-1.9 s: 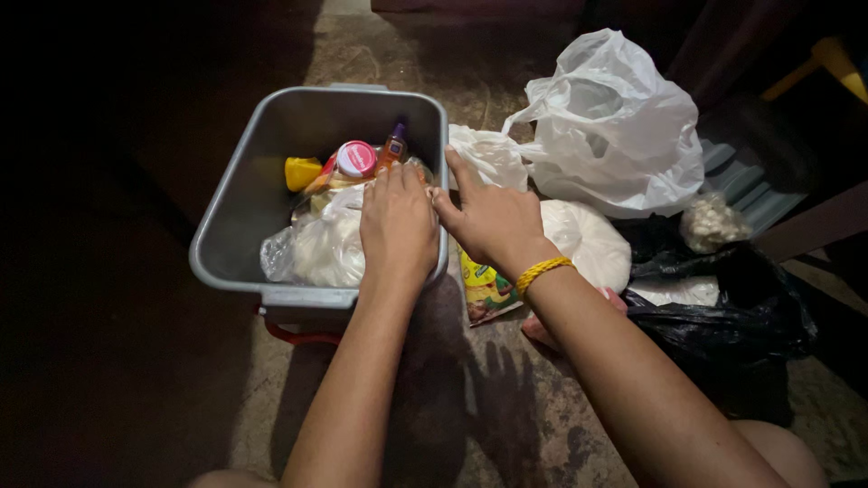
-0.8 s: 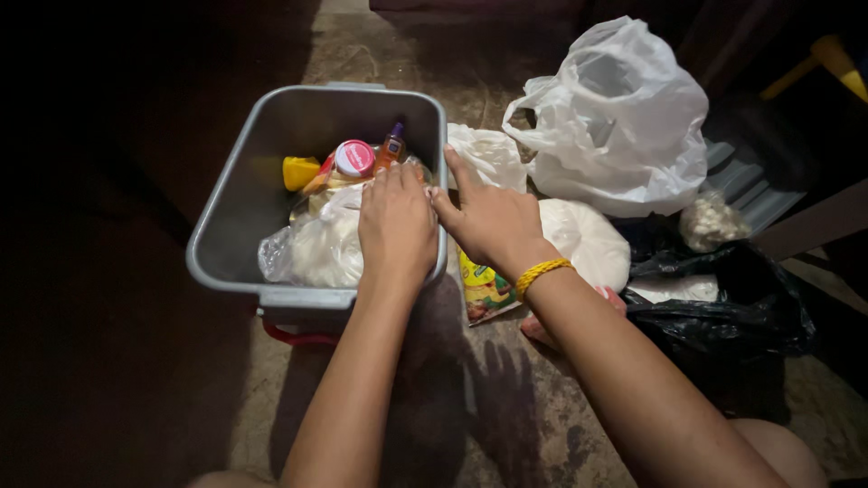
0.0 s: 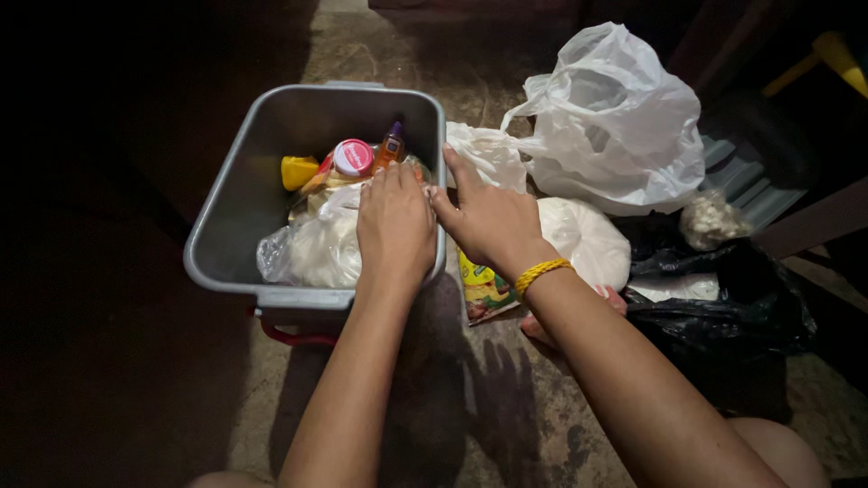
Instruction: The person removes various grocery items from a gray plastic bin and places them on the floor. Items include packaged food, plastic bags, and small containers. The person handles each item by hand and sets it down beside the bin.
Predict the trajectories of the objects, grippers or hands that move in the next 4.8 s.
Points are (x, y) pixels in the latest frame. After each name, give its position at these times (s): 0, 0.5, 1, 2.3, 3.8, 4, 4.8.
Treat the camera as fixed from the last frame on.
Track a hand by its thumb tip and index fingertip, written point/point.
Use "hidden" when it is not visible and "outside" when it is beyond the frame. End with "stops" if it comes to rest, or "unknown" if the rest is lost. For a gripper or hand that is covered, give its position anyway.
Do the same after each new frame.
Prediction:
clear bag of white grains: (331, 244) (331, 244) (331, 244) (348, 232) (376, 163) (443, 164) (562, 251)
left hand: (427, 192)/(409, 173) (426, 192)/(408, 173) (426, 213)/(425, 155) (341, 235)/(343, 214) (361, 177)/(325, 106) (392, 197)/(357, 123) (474, 287)/(465, 211)
right hand: (431, 192)/(452, 144) (431, 194)/(452, 147) (431, 193)/(445, 151) (368, 220)/(359, 181) (396, 149)/(409, 130) (448, 159)/(459, 145) (568, 265)/(569, 253)

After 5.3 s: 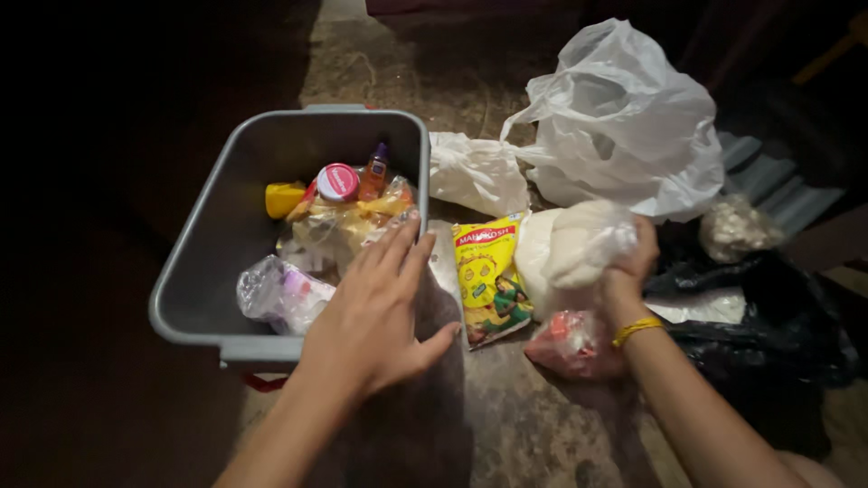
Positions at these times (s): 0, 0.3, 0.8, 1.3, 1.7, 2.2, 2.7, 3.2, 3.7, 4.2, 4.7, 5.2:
clear bag of white grains: (591, 247) (567, 256) (563, 265) stops
small pink-lidded Vaseline jar: (338, 182) (338, 182) (338, 182) (338, 182) (338, 182) (339, 181) (340, 180) (341, 180) (427, 190) (591, 224) (590, 228) (598, 235)
left hand: (453, 330)/(423, 232) (447, 331)/(418, 234) (384, 272)/(369, 259) (257, 256)/(244, 236) (299, 227)/(283, 203) (308, 209)/(301, 164) (306, 226)/(290, 193) (328, 213)/(284, 147) (416, 243)/(392, 175) (568, 308)/(578, 243) (571, 323)/(570, 272) (574, 341)/(575, 283)
right hand: (618, 233)/(618, 219) (601, 263)/(606, 231) (530, 217)/(537, 173) (363, 222)/(334, 184) (344, 215)/(328, 190) (333, 229)/(311, 202) (333, 222)/(316, 202) (321, 199)/(322, 169) (429, 210)/(436, 179) (613, 234)/(618, 211) (605, 252)/(594, 221) (605, 251)/(598, 208)

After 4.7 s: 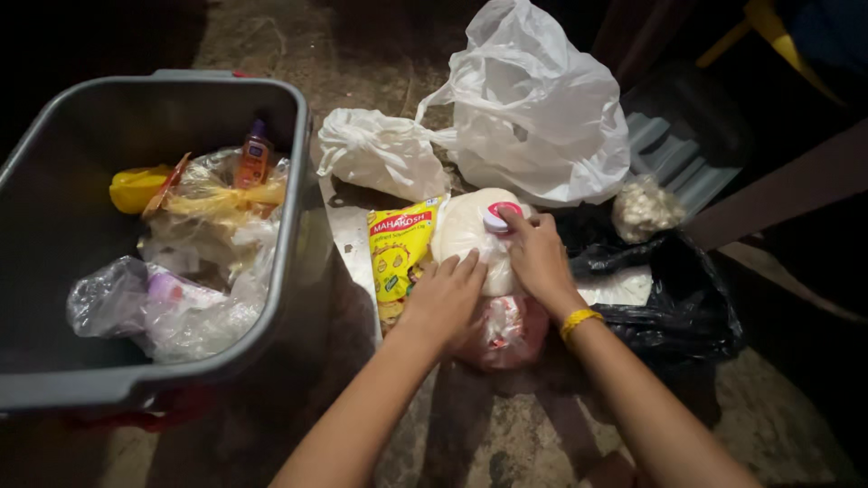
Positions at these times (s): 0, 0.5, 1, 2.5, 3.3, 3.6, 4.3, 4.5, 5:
small pink-lidded Vaseline jar: (503, 217) (498, 227) (486, 241) stops
left hand: (479, 319)/(477, 265) (467, 343)/(467, 280) (318, 383)/(309, 283) (8, 466)/(41, 393) (172, 300)/(159, 244) (180, 288)/(154, 217) (198, 288)/(185, 239) (198, 261)/(187, 222) (151, 234)/(139, 165)
right hand: (513, 243)/(501, 210) (499, 245)/(491, 198) (476, 236)/(453, 153) (518, 378)/(459, 278) (192, 304)/(139, 248) (186, 229)/(145, 161) (215, 218)/(215, 198) (222, 221)/(223, 200) (188, 201)/(194, 191)

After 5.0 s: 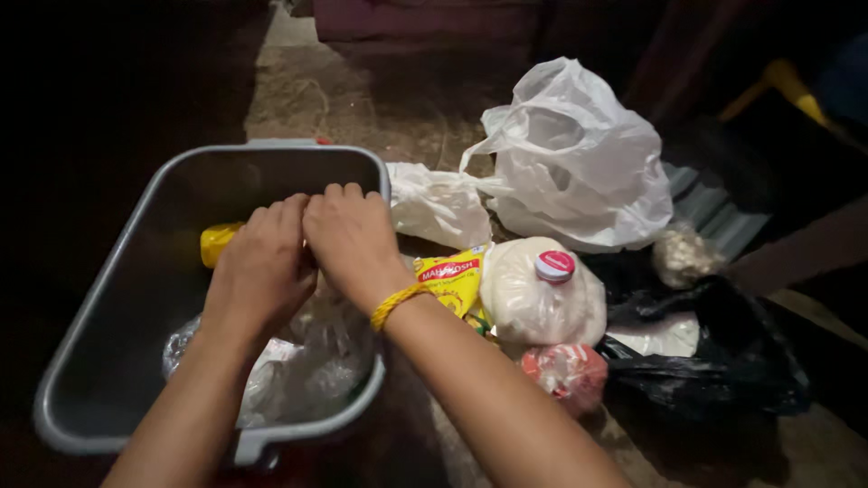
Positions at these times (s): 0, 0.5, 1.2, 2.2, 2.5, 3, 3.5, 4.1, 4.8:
small orange bottle with purple cap: hidden (481, 187) (536, 269) (540, 275) (528, 275) (517, 271) stops
left hand: (308, 252)/(307, 198) (445, 265)/(450, 215) (460, 303)/(453, 291) (481, 282)/(461, 268) (480, 281)/(463, 266) (443, 244)/(444, 215) (295, 251)/(288, 220) (338, 247)/(336, 232) (331, 247)/(329, 234)
right hand: (324, 227)/(326, 219) (498, 172)/(497, 167) (564, 261)/(564, 262) (566, 269)/(584, 267) (552, 267)/(570, 260) (513, 209)/(517, 187) (366, 269)/(355, 238) (357, 262)/(352, 229) (375, 236)/(359, 182)

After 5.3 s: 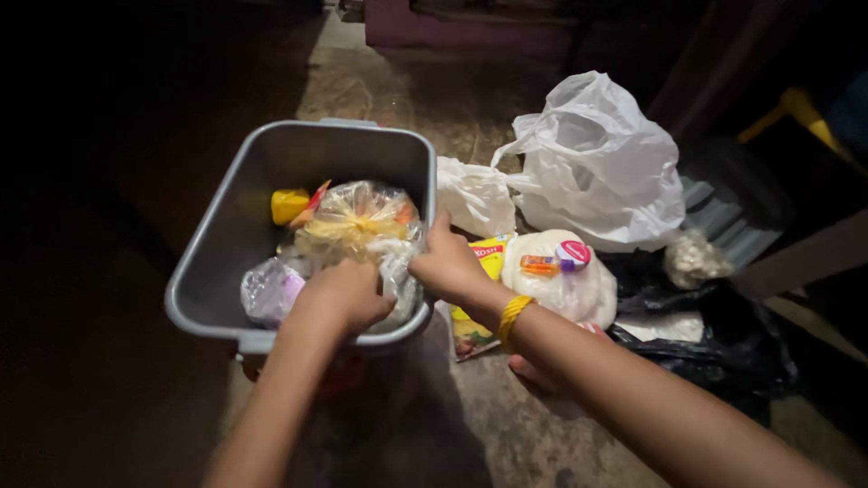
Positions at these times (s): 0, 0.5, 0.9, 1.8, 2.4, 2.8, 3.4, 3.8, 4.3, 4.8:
knotted yellowish clear bag of groceries: (359, 224) (359, 224) (359, 224) (349, 246) (321, 188) (367, 173) (530, 209) (478, 283) (457, 281) (461, 277)
gray plastic bin: (315, 233) (315, 261) (306, 267) (272, 297) (291, 293) stops
left hand: (385, 299)/(367, 294) (440, 294)/(426, 294) (415, 320)/(398, 329) (337, 256)/(341, 246) (305, 163)/(282, 151) (391, 195)/(368, 164) (457, 280)/(478, 267) (473, 366)/(478, 331) (485, 346)/(481, 326) (491, 296)/(490, 268)
right hand: (418, 259)/(439, 209) (431, 239)/(407, 178) (428, 249)/(417, 182) (387, 238)/(375, 181) (361, 248)/(371, 175) (408, 198)/(410, 145) (565, 183)/(567, 177) (501, 276)/(503, 274) (478, 296)/(482, 279) (502, 307)/(503, 285)

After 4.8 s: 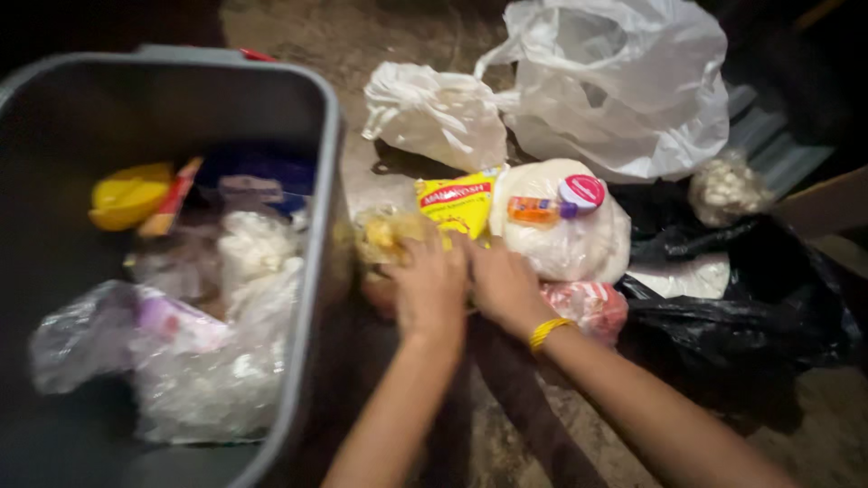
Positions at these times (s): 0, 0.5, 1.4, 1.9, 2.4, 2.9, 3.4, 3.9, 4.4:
knotted yellowish clear bag of groceries: (393, 251) (392, 227) (403, 267) stops
orange, red and white sachets: (172, 198) (172, 198) (172, 198) (172, 198) (172, 198) (172, 198) (173, 182) (186, 174) (199, 163)
yellow Mahakosh oil pouch: (456, 224) (458, 219) (468, 199) (450, 223) stops
left hand: (444, 265)/(443, 229) (437, 244)/(443, 229) (494, 246)/(488, 216) (417, 171)/(413, 126) (205, 230)/(197, 201) (162, 236)/(155, 219) (147, 212)/(141, 201) (123, 150)/(109, 131) (193, 190)/(170, 150)
right hand: (460, 274)/(462, 246) (477, 239)/(458, 215) (497, 244)/(494, 207) (422, 174)/(407, 127) (287, 225)/(258, 199) (260, 217)/(242, 201) (259, 211)/(243, 200) (189, 191)/(196, 121) (225, 190)/(238, 159)

